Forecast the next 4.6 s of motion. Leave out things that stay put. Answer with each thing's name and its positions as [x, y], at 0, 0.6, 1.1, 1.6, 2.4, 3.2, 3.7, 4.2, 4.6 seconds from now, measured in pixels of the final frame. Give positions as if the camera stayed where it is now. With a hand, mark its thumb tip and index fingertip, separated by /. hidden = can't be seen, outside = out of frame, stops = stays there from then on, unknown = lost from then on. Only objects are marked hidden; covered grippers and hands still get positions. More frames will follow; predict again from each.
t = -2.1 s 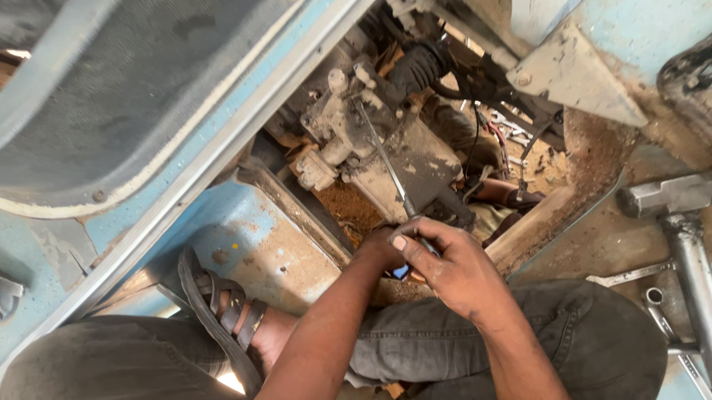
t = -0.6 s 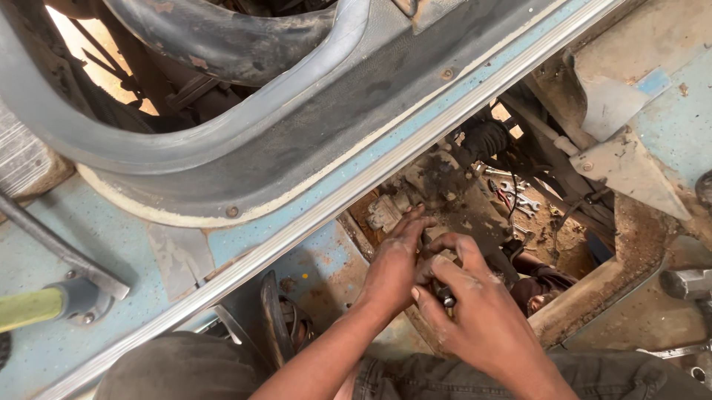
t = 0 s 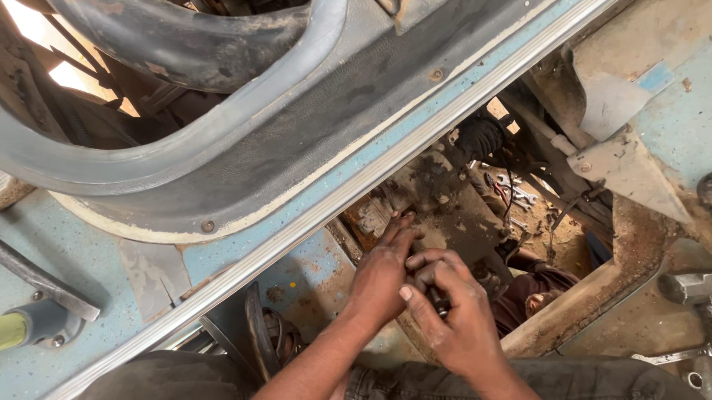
long screwdriver with a black handle: [432, 292] [409, 293] [402, 253] [398, 246] [402, 240] [402, 234] [400, 230] stops
left hand: [408, 275]/[411, 227] [415, 261]/[413, 221] [405, 261]/[411, 215] [409, 268]/[422, 266] [412, 261]/[426, 256] [430, 261]/[437, 262] [427, 264]/[432, 261] [423, 256]/[429, 252] [422, 254]/[426, 251]
right hand: [405, 291]/[418, 294] [388, 306]/[395, 310] [387, 293]/[394, 299] [395, 292]/[392, 279] [396, 278]/[394, 285] [416, 281]/[403, 281] [411, 280]/[403, 295] [413, 280]/[406, 287] [413, 279]/[408, 284]

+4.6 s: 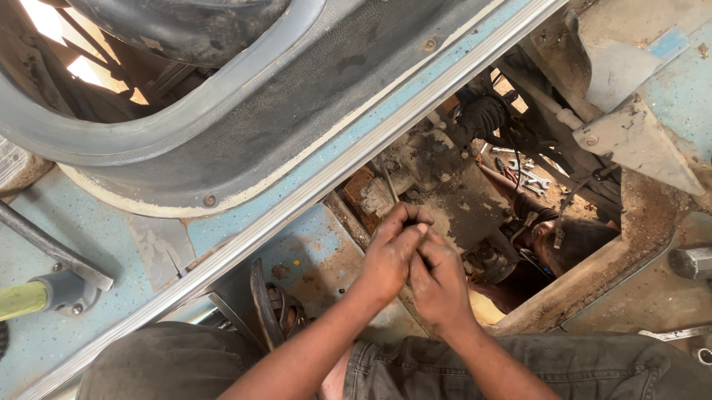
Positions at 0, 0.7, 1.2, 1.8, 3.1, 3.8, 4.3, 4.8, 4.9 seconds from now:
long screwdriver with a black handle: [396, 201] [394, 202] [389, 204] [397, 204] [401, 199] [420, 218] [460, 97] [453, 147] [472, 154]
left hand: [419, 229]/[424, 226] [423, 227]/[429, 230] [420, 225]/[422, 226] [423, 231]/[426, 229] [417, 229]/[425, 226] [397, 196]/[417, 191] [412, 254]/[408, 248] [413, 263]/[409, 250] [411, 265]/[407, 253]
right hand: [411, 254]/[407, 259] [414, 249]/[407, 260] [415, 252]/[401, 256] [413, 250]/[403, 263] [408, 246]/[399, 256] [416, 229]/[423, 207] [464, 103]/[452, 109] [455, 148]/[446, 150] [483, 149]/[475, 152]

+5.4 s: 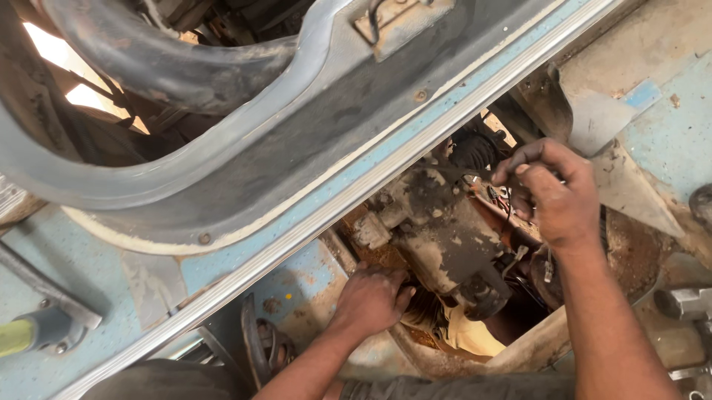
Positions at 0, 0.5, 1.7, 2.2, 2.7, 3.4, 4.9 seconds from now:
long screwdriver with a black handle: [485, 178] [488, 161] [495, 131] [481, 151] [474, 162] [486, 191] [464, 179]
right hand: [528, 170]/[513, 168] [543, 153]/[529, 157] [566, 98]/[552, 100] [554, 125]/[536, 130] [514, 146]/[497, 150] [523, 197]/[507, 200] [492, 191]/[473, 191]

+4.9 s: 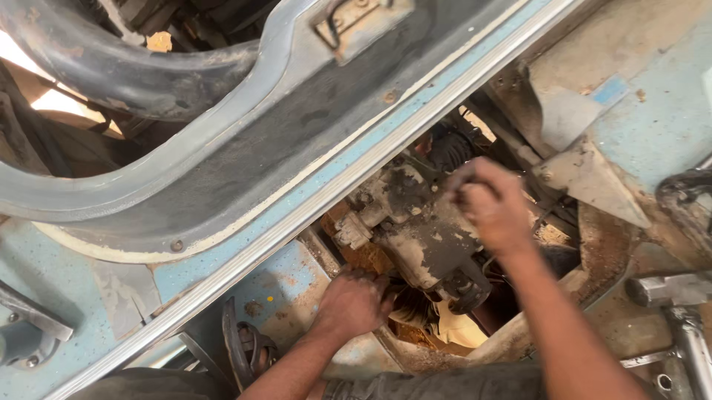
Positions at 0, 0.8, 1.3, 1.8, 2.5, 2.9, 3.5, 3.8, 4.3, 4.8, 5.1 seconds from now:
long screwdriver with a black handle: [447, 180] [459, 168] [456, 161] [470, 158] [367, 235] [374, 230] [355, 233] [355, 233] [360, 228] [357, 221] [369, 218]
left hand: [393, 299]/[380, 287] [376, 214]/[355, 193] [350, 201]/[335, 209] [355, 200]/[347, 214] [353, 197]/[359, 210] [371, 192]/[365, 216] [369, 183]/[363, 196] [369, 188]/[357, 185] [372, 195]/[365, 191] [367, 197]/[361, 194] [366, 202]/[362, 194]
right hand: [475, 192]/[456, 192] [521, 157]/[507, 156] [519, 145]/[505, 143] [524, 151]/[508, 153] [347, 297]/[361, 289] [351, 286]/[360, 267] [330, 273]/[336, 273] [328, 279]/[338, 275] [320, 267]/[341, 270] [337, 260]/[342, 256] [339, 258]/[353, 259]

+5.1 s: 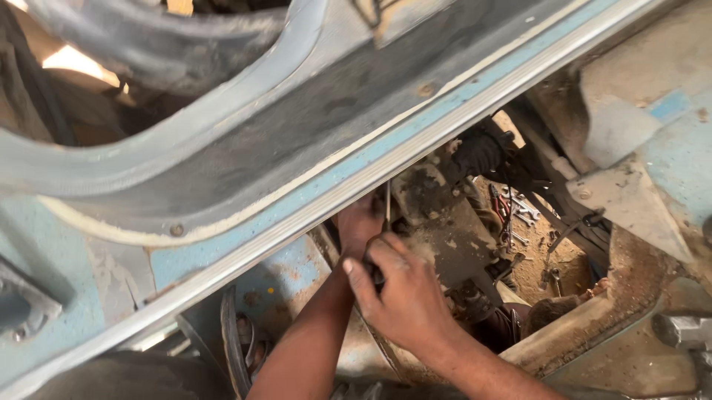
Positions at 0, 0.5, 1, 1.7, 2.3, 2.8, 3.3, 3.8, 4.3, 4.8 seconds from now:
long screwdriver with a black handle: [387, 226] [375, 259] [368, 262] [354, 239] [353, 237] [349, 233] [348, 230] [344, 233] [351, 244] [339, 255]
left hand: [379, 204]/[376, 195] [355, 257]/[374, 269] [356, 249]/[366, 251] [347, 294]/[343, 242] [340, 298]/[330, 257] [343, 291]/[339, 247] [341, 282]/[335, 238] [338, 277]/[331, 240] [358, 261]/[347, 230] [350, 275]/[331, 242]
right hand: [351, 266]/[364, 267] [356, 324]/[360, 294] [363, 334]/[365, 288] [398, 297]/[397, 271] [350, 292]/[350, 237] [341, 254]/[342, 233] [344, 246]/[343, 229] [339, 250]/[340, 217] [354, 256]/[348, 209] [345, 253]/[336, 214]

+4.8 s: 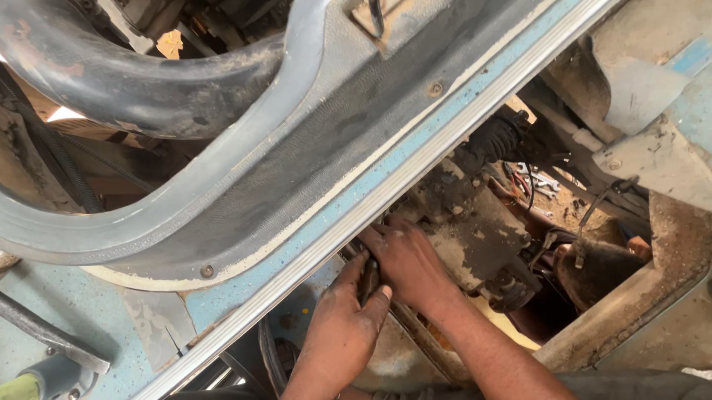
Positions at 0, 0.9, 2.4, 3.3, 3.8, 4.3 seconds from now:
left hand: [386, 287]/[360, 255] [379, 280]/[367, 254] [383, 296]/[357, 272] [360, 284]/[354, 274] [374, 289]/[365, 274] [378, 288]/[366, 276]
right hand: [375, 262]/[359, 225] [374, 254]/[373, 236] [371, 263]/[370, 241] [369, 273]/[360, 231] [367, 264]/[364, 232] [375, 257]/[373, 233]

